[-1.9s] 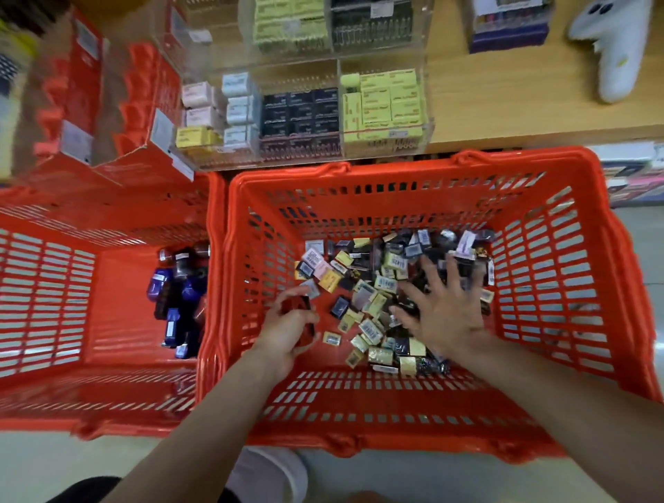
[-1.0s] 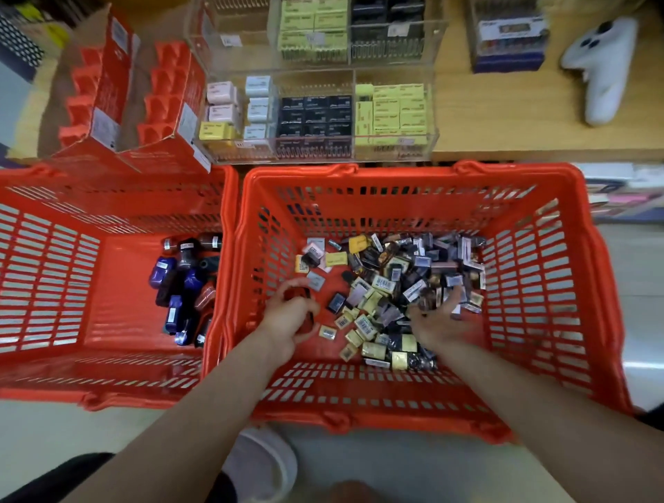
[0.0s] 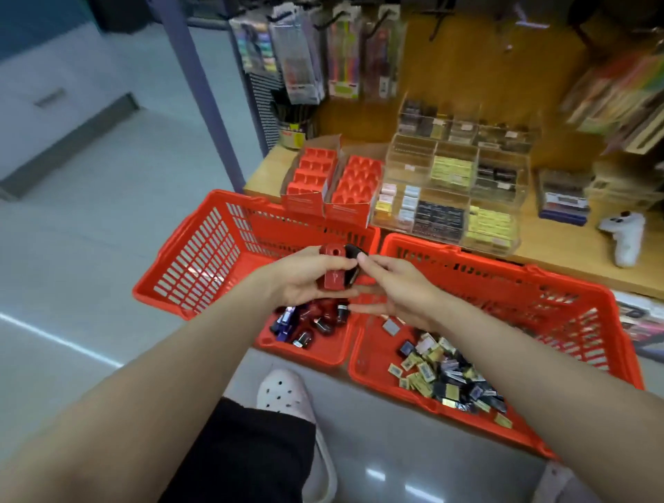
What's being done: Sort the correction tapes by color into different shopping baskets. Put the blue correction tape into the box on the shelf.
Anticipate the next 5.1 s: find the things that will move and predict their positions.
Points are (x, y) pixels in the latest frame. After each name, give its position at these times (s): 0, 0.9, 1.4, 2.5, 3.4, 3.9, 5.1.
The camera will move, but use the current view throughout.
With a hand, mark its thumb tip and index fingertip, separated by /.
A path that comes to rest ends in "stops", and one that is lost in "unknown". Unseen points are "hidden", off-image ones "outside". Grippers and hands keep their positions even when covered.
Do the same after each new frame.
red correction tape: (333, 267) (278, 307) (249, 320) stops
black correction tape: hidden hidden hidden hidden (275, 307) (275, 315) (255, 263)
blue correction tape: hidden hidden hidden hidden (257, 279) (257, 279) (268, 293)
left hand: (358, 265)/(366, 262) (281, 313)/(279, 304) (261, 290)/(268, 288) (280, 282)/(281, 278) (246, 261)/(243, 260) (247, 269)/(239, 258) (253, 248)/(242, 244)
right hand: (355, 256)/(344, 261) (313, 294)/(311, 278) (338, 278)/(323, 279) (313, 288)/(322, 287) (269, 299)/(261, 285) (273, 315)/(273, 301) (274, 303)/(271, 284)

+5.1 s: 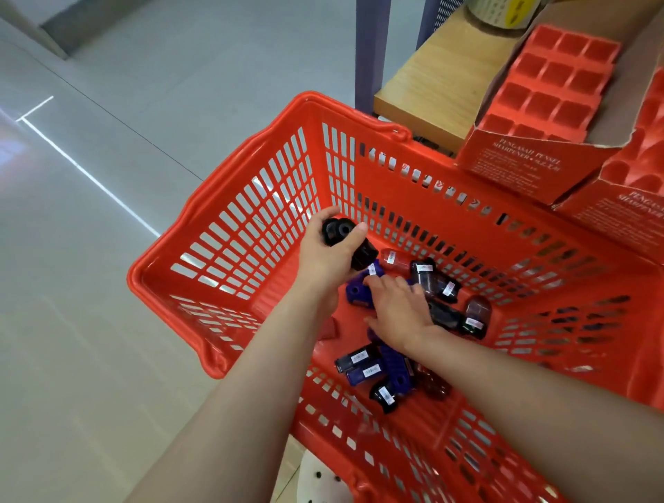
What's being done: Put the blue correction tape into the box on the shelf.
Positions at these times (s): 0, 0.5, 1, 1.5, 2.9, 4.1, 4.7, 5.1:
black correction tape: (334, 232) (355, 247) (556, 206) (513, 104) outside (501, 41) (443, 60) (440, 68)
black correction tape: (358, 247) (370, 272) (584, 272) (547, 141) hidden (552, 59) (485, 79) (484, 83)
blue correction tape: (360, 294) (408, 281) outside outside outside (615, 97) (531, 95) (520, 101)
left hand: (364, 223)/(344, 206) (388, 247)/(377, 228) (650, 275)/outside (604, 115)/(542, 59) outside (577, 26)/outside (498, 48)/(463, 16) (498, 53)/(460, 22)
right hand: (365, 310)/(366, 276) (409, 273)/(411, 263) outside outside/(615, 147) outside (597, 102)/(610, 63) (519, 93)/(533, 65) (509, 98)/(516, 83)

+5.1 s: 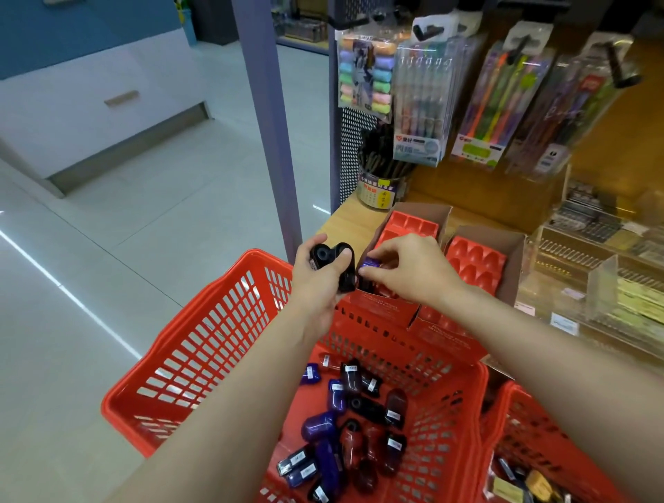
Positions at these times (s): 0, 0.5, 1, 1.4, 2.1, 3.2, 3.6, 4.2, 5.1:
black correction tape: (322, 256) (339, 237) (358, 234) (343, 229) (350, 235) (393, 227) (404, 254) stops
black correction tape: (344, 267) (363, 245) (399, 237) (393, 232) (390, 242) (385, 245) stops
black correction tape: (295, 460) (295, 460) (295, 460) (295, 460) (295, 460) (295, 460) (295, 460) (295, 460) (308, 468)
left hand: (350, 251)/(330, 232) (376, 247)/(353, 209) (366, 232)/(369, 194) (345, 234)/(337, 206) (356, 241)/(357, 215) (403, 242)/(399, 216) (368, 267)/(372, 251) (354, 273)/(355, 248) (312, 483)/(307, 434)
right hand: (361, 272)/(367, 261) (384, 204)/(380, 215) (408, 228)/(406, 215) (396, 225)/(397, 208) (384, 239)/(388, 225) (386, 223)/(393, 216) (399, 245)/(408, 232) (396, 233)/(400, 214) (333, 443)/(326, 432)

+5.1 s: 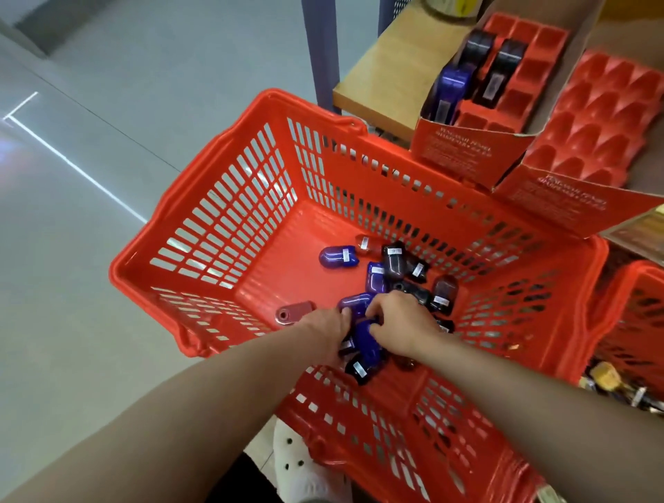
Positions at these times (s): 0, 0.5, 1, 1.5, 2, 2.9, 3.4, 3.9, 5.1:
blue correction tape: (366, 340) (409, 269) (503, 199) (541, 184) (599, 38) (480, 103) stops
black correction tape: (345, 345) (390, 232) (546, 131) (558, 116) (410, 27) (493, 11) (567, 2) (531, 75) (528, 83)
blue correction tape: (342, 348) (342, 348) (342, 348) (342, 348) (342, 348) (342, 348) (342, 348) (342, 348) (344, 325)
left hand: (351, 358)/(344, 315) (384, 277)/(398, 228) (508, 175)/(487, 97) (498, 92)/(503, 107) (394, 3)/(401, 40) outside/(465, 25) (525, 6)/outside (483, 90)/(502, 43) (352, 358)/(335, 334)
right hand: (374, 325)/(366, 314) (404, 228)/(385, 229) (551, 159)/(526, 126) (567, 191)/(622, 52) (601, 18)/outside outside outside (515, 73)/(547, 35) (394, 311)/(383, 307)

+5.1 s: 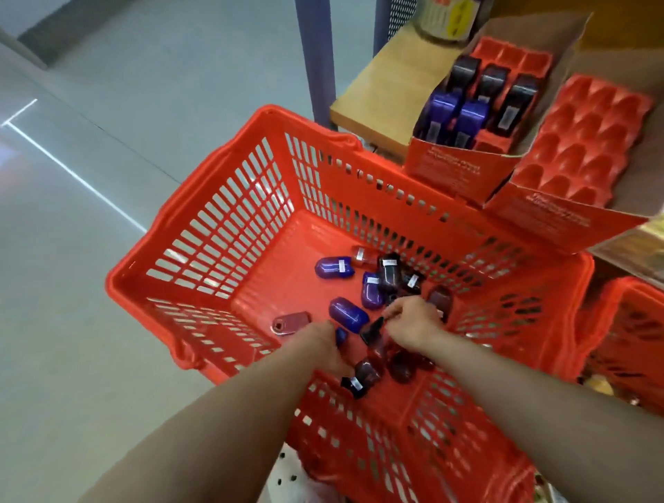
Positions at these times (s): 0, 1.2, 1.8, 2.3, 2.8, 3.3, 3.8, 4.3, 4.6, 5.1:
blue correction tape: (339, 336) (322, 274) (302, 275) (322, 290) (317, 294) (320, 293) (327, 266) (298, 262) (311, 208) hidden
black correction tape: (372, 331) (373, 323) (373, 323) (373, 323) (373, 323) (368, 309) (343, 286) (312, 271) (343, 235) hidden
black correction tape: (409, 306) (409, 306) (409, 306) (409, 306) hidden hidden hidden (400, 299) (392, 290) outside
left hand: (347, 369)/(330, 344) (322, 265)/(331, 254) (308, 262)/(306, 255) (331, 278)/(334, 272) (324, 282)/(327, 275) (330, 285)/(329, 275) (359, 280)/(347, 261) (335, 267)/(317, 257) (346, 187)/(355, 210) outside/(589, 168)
right hand: (389, 322)/(378, 318) (395, 288)/(394, 287) (384, 310)/(374, 284) (397, 366)/(364, 326) (374, 307)/(378, 290) (370, 318)/(376, 297) (379, 292)/(375, 263) (407, 305)/(420, 281) (380, 287)/(381, 263) unknown

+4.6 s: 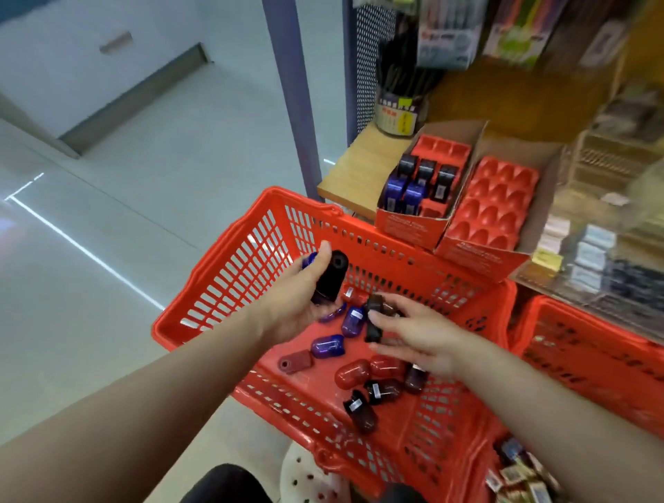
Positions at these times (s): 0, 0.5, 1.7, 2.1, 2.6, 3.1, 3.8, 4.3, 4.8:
blue correction tape: (310, 261) (386, 258) (370, 166) (378, 139) (388, 139) (385, 140) (408, 136) (407, 151) (400, 154)
black correction tape: (331, 277) hidden (436, 160) (426, 116) (439, 113) (437, 120) (485, 103) (485, 109) (456, 130)
black correction tape: (375, 318) (477, 280) (501, 168) (428, 135) (428, 134) (422, 145) stops
left hand: (334, 245)/(342, 260) (455, 259)/(435, 240) (405, 159)/(397, 149) (401, 131)/(401, 125) (412, 138)/(411, 128) (412, 138)/(407, 129) (433, 133)/(435, 131) (428, 147)/(427, 154) (416, 160)/(413, 146)
right hand: (365, 317)/(364, 298) (462, 283)/(468, 222) (494, 162)/(508, 144) (420, 142)/(428, 119) (419, 142)/(429, 121) (415, 152)/(423, 131) (439, 127)/(432, 121) (461, 115)/(462, 103) (443, 133)/(446, 124)

